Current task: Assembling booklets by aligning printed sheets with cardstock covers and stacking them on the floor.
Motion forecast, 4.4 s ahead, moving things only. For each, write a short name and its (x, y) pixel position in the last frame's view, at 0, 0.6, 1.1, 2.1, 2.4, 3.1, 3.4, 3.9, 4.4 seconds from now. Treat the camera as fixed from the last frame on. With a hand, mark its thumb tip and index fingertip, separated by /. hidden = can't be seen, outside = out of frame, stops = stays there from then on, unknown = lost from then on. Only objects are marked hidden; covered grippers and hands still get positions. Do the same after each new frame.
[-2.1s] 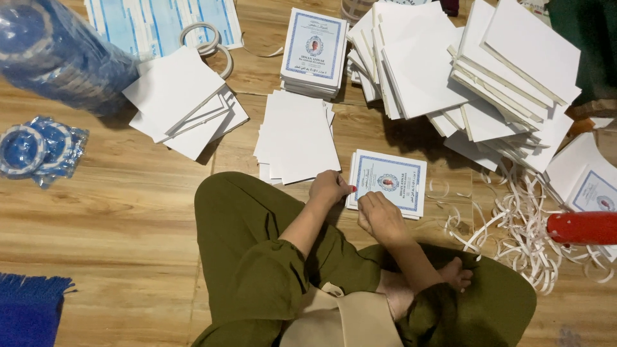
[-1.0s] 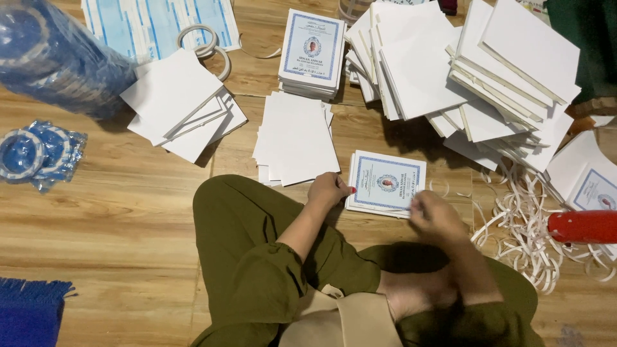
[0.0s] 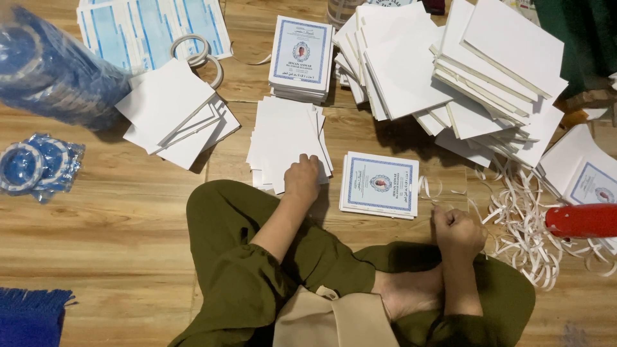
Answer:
white cardstock sheet: (286, 142) (275, 135) (381, 193) (388, 178) stops
left hand: (313, 186)/(309, 162) (292, 153)/(294, 148) (338, 190)/(342, 190) (349, 187)/(346, 185) stops
right hand: (438, 213)/(445, 223) (433, 208)/(442, 203) (434, 193)/(382, 216) (422, 190)/(427, 189) (419, 191)/(426, 190) stops

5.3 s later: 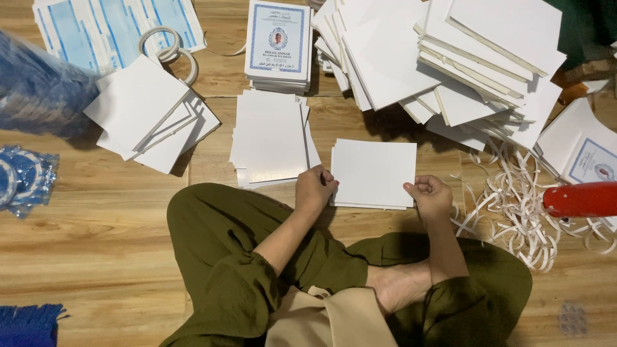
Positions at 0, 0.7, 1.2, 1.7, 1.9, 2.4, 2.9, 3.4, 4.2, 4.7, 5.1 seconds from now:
white cardstock sheet: (375, 173) (375, 173) (373, 173) (373, 173) (373, 172) (371, 176) (368, 174) (365, 175) (361, 181) (364, 182) (370, 182)
left hand: (334, 185)/(330, 183) (334, 184)/(330, 179) (334, 185)/(331, 179) (335, 183)/(333, 171) (336, 185)/(333, 170) (334, 188)/(326, 173) (326, 181)/(323, 168) (313, 177)/(318, 165) (312, 175)/(318, 164) (316, 178)/(321, 168) (323, 176)/(329, 168)
right hand: (408, 184)/(414, 182) (407, 184)/(415, 183) (406, 184)/(416, 183) (404, 183)/(414, 182) (403, 182)/(413, 181) (407, 186)/(413, 181) (402, 186)/(409, 178) (409, 184)/(408, 174) (400, 188)/(399, 179) (404, 188)/(402, 181) (416, 186)/(411, 181)

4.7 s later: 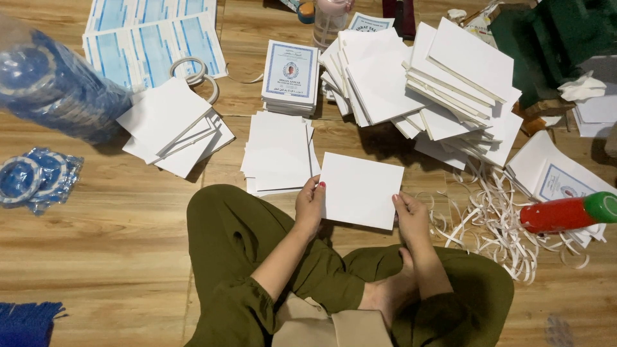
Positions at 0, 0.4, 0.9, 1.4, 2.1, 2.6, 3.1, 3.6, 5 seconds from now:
white cardstock sheet: (361, 191) (366, 192) (379, 199) (382, 198) (383, 196) (387, 198) (383, 192) (282, 145) (163, 119)
left hand: (319, 184)/(323, 177) (324, 186)/(330, 180) (347, 229)/(340, 184) (352, 228)/(344, 182) (340, 202)/(342, 188) (343, 201)/(346, 185) (339, 198)/(341, 184) (261, 162)/(244, 142) (334, 200)/(327, 201)
right hand: (395, 198)/(394, 193) (406, 197)/(402, 193) (422, 203)/(417, 202) (413, 207)/(415, 200) (418, 207)/(418, 198) (423, 210)/(422, 204) (414, 221)/(410, 218) (418, 208)/(413, 204) (331, 216)/(337, 216)

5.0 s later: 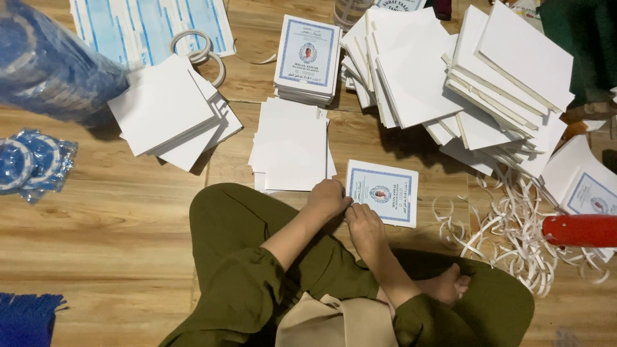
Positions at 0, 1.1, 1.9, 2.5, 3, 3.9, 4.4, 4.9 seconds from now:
white cardstock sheet: (295, 152) (295, 152) (295, 152) (295, 152) (295, 152) (295, 152) (294, 144) (389, 196)
thin white tape backing strip: (390, 223) (390, 223) (351, 214) (367, 221) (398, 223) (442, 222) (448, 225) hidden
left hand: (349, 199)/(341, 200) (345, 194)/(339, 200) (345, 194)/(338, 200) (346, 194)/(339, 199) (347, 197)/(338, 201) (340, 196)/(335, 195) (308, 183)/(297, 152) (363, 205)/(376, 201)
right hand: (344, 217)/(351, 217) (345, 215)/(349, 216) (350, 214)/(353, 214) (364, 223)/(368, 218) (392, 223)/(399, 222) (477, 223)/(480, 219) (451, 227)/(464, 222) (446, 205)/(401, 216)

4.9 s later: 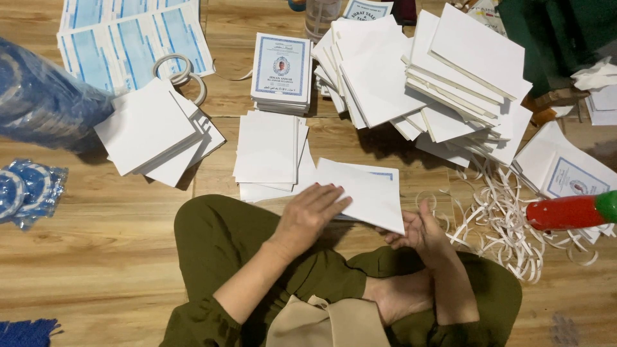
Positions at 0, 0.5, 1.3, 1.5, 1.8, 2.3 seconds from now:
white cardstock sheet: (361, 194) (380, 189) (370, 190) stops
left hand: (337, 204)/(349, 200) (340, 198)/(337, 193) (331, 199)/(329, 197) stops
right hand: (425, 199)/(385, 215) (408, 208)/(410, 205) (401, 202)/(408, 200) stops

